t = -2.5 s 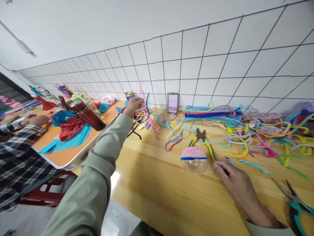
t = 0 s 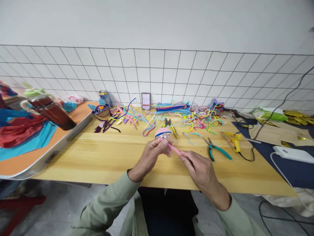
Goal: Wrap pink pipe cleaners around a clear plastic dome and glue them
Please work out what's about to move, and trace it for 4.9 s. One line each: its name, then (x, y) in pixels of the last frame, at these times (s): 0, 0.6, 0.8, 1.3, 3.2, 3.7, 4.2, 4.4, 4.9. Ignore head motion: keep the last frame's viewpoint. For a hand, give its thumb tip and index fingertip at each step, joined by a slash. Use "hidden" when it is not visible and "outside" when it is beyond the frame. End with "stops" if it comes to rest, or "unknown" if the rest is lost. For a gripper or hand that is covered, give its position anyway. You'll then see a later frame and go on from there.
pink pipe cleaner: (177, 151) (197, 169) (196, 166) (194, 160) (171, 167) (171, 164) (173, 162) (169, 157) (170, 161)
left hand: (167, 141)/(171, 145) (176, 161)/(173, 168) (174, 159)/(168, 170) (168, 158)/(163, 169) (152, 163)/(148, 175) (150, 161)/(148, 171) (148, 159)/(146, 169) (145, 158)/(142, 168) (143, 159)/(139, 166)
right hand: (182, 157)/(177, 156) (183, 165)/(178, 167) (185, 163)/(181, 168) (174, 159)/(174, 162) (189, 164)/(190, 173) (191, 163)/(190, 169) unknown

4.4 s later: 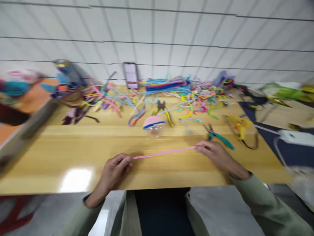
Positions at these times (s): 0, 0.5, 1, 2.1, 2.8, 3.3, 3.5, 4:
pink pipe cleaner: (164, 153) (165, 158) (168, 151) (170, 151) (171, 152) (173, 160) (168, 151) (166, 152)
left hand: (134, 156)/(131, 165) (133, 156)/(129, 162) (132, 158)/(129, 163) (136, 161)/(132, 167) (138, 163)/(133, 170) (142, 175)/(138, 185) (137, 165)/(134, 175) (132, 164)/(129, 172)
right hand: (197, 148)/(198, 153) (201, 146)/(198, 145) (209, 143)/(208, 143) (210, 140)/(211, 140) (209, 138)/(209, 139) (211, 137)/(213, 138) (209, 137)/(210, 136) (207, 138)/(207, 139)

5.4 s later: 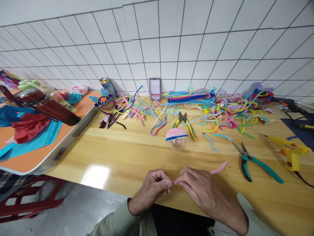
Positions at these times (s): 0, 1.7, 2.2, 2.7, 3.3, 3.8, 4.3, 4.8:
pink pipe cleaner: (202, 176) hidden hidden (205, 158) (214, 149) (212, 145) (212, 157) (212, 157)
yellow hot glue gun: (289, 152) (289, 152) (289, 152) (289, 152) (289, 152) (289, 152) (289, 152) (289, 145)

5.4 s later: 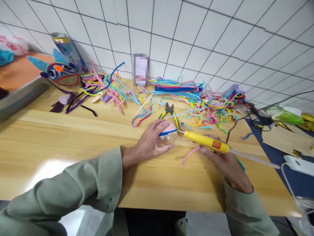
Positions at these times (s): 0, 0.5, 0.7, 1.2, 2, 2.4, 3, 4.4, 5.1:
yellow hot glue gun: (207, 142) (201, 147) (201, 147) stops
right hand: (199, 147)/(199, 146) (195, 150)/(193, 148) (195, 150)/(193, 148) (194, 150)/(192, 149) (193, 150)/(192, 150) stops

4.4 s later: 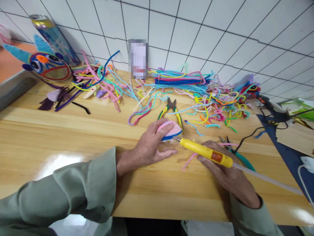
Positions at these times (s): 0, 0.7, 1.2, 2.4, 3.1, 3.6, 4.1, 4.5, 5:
yellow hot glue gun: (207, 153) (206, 153) (207, 153) (208, 152) (222, 147) (272, 142) (270, 144) stops
left hand: (175, 151)/(176, 124) (174, 151)/(177, 125) (174, 151)/(176, 125) (175, 151)/(177, 124) (173, 149)/(175, 124) (171, 145)/(174, 124) (171, 145)/(173, 125) (171, 147)/(172, 125) (173, 150)/(174, 128)
right hand: (199, 155)/(198, 155) (199, 155)/(199, 156) (199, 155)/(199, 156) (200, 154)/(201, 156) (213, 150)/(211, 150) (265, 144)/(263, 145) unknown

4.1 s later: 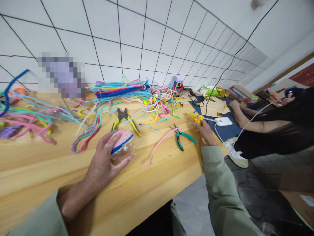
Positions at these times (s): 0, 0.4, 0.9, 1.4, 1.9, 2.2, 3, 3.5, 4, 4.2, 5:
pink pipe cleaner: (161, 140) (161, 140) (160, 141) (148, 133) (146, 132) (145, 133) (146, 132) (145, 133) (142, 134) (144, 135) (144, 134)
left hand: (129, 152)/(122, 134) (131, 153)/(122, 134) (133, 155)/(124, 136) (131, 154)/(123, 137) (131, 154)/(122, 136) (132, 155)/(124, 136) (132, 155)/(124, 137) (124, 150)/(122, 139) (120, 150)/(118, 141) stops

